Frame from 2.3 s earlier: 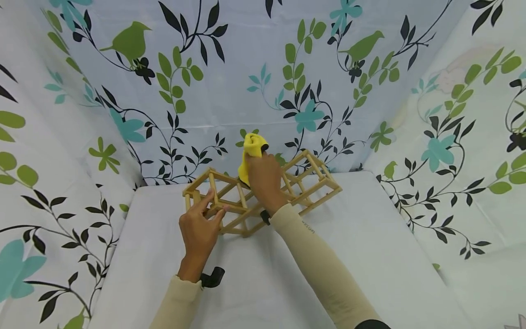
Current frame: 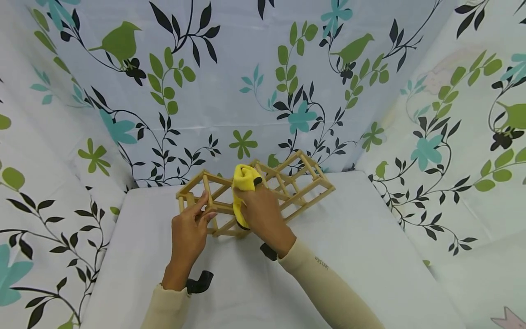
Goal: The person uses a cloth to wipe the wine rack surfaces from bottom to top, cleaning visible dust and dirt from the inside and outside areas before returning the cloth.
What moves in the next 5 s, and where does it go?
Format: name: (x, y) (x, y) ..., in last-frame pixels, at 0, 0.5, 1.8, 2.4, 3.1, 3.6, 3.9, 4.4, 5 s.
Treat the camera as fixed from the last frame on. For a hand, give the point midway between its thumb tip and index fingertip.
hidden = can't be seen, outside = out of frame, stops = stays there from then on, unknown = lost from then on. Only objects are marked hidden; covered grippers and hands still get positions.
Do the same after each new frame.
yellow cloth with black trim: (243, 190) (243, 178) (178, 175) (174, 173) (180, 203) (180, 192) (178, 197) (225, 162) (229, 182)
left hand: (208, 201) (204, 205) (184, 220) (184, 222) (185, 224) (187, 224) (185, 224) (185, 220) (185, 218)
right hand: (236, 191) (229, 186) (176, 179) (174, 179) (179, 205) (181, 202) (177, 199) (216, 167) (220, 188)

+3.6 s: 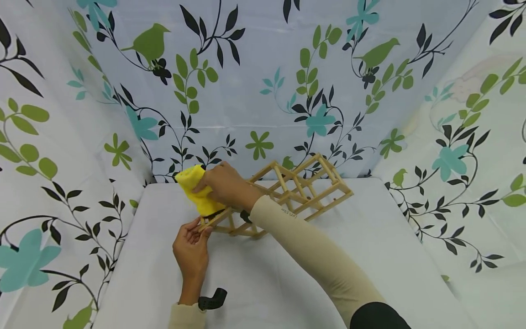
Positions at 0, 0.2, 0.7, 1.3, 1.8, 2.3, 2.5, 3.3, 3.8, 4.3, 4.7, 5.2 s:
yellow cloth with black trim: (198, 190) (196, 195) (243, 163) (246, 183) (293, 164) (312, 209) (305, 229) (344, 187) (340, 213) (355, 192) (349, 200) (337, 234)
wooden lattice wine rack: (273, 197) (273, 197) (274, 196) (274, 195) (274, 195) (276, 194) (276, 194) (274, 191) (280, 196) (284, 199) (286, 202) (289, 216)
left hand: (203, 222) (202, 221) (202, 217) (202, 215) (197, 209) (214, 199) (223, 194) (222, 186) (224, 168) (251, 185) (266, 191) (259, 186)
right hand: (199, 200) (195, 197) (234, 167) (237, 188) (285, 167) (305, 204) (300, 222) (338, 183) (333, 210) (347, 188) (341, 193) (329, 228)

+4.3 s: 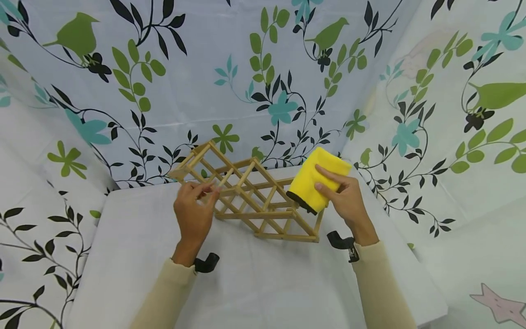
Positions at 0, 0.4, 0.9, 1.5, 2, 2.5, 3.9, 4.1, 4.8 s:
yellow cloth with black trim: (318, 180) (313, 189) (303, 224) (277, 171) (272, 178) (295, 160) (304, 190) (328, 202) (325, 203)
wooden lattice wine rack: (249, 195) (252, 196) (256, 211) (256, 213) (240, 213) (234, 208) (233, 195) stops
left hand: (213, 183) (230, 188) (223, 184) (238, 233) (205, 221) (181, 209) (176, 191) stops
right hand: (311, 177) (306, 183) (295, 219) (273, 170) (265, 175) (287, 157) (303, 189) (317, 195) (314, 198)

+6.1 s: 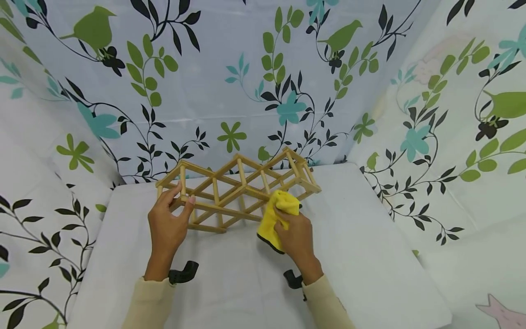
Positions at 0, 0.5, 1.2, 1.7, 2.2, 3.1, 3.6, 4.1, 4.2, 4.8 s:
yellow cloth with black trim: (277, 219) (254, 201) (232, 221) (217, 216) (203, 218) (181, 220) (174, 234) (201, 241) (184, 239) (214, 231)
right hand: (270, 212) (251, 203) (226, 215) (208, 218) unknown

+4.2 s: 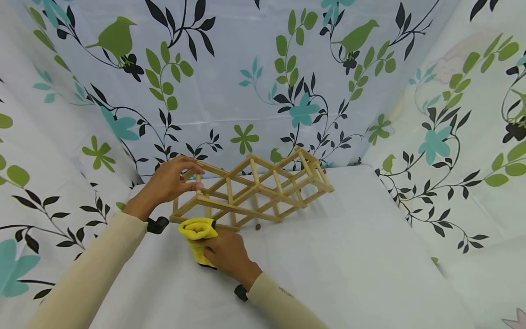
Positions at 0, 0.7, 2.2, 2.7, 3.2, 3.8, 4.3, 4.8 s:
yellow cloth with black trim: (198, 239) (226, 231) (229, 244) (233, 246) (236, 245) (265, 227) (271, 221) (283, 233)
right hand: (199, 241) (221, 236) (225, 241) (229, 240) (238, 234) (257, 225) (266, 219) (279, 227)

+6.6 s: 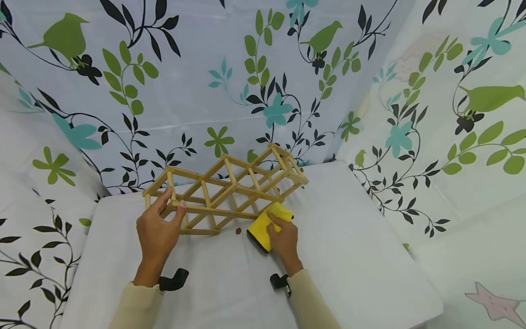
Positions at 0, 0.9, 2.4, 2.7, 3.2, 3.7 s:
yellow cloth with black trim: (268, 225) hidden (314, 197) (312, 177) (302, 169) (294, 162)

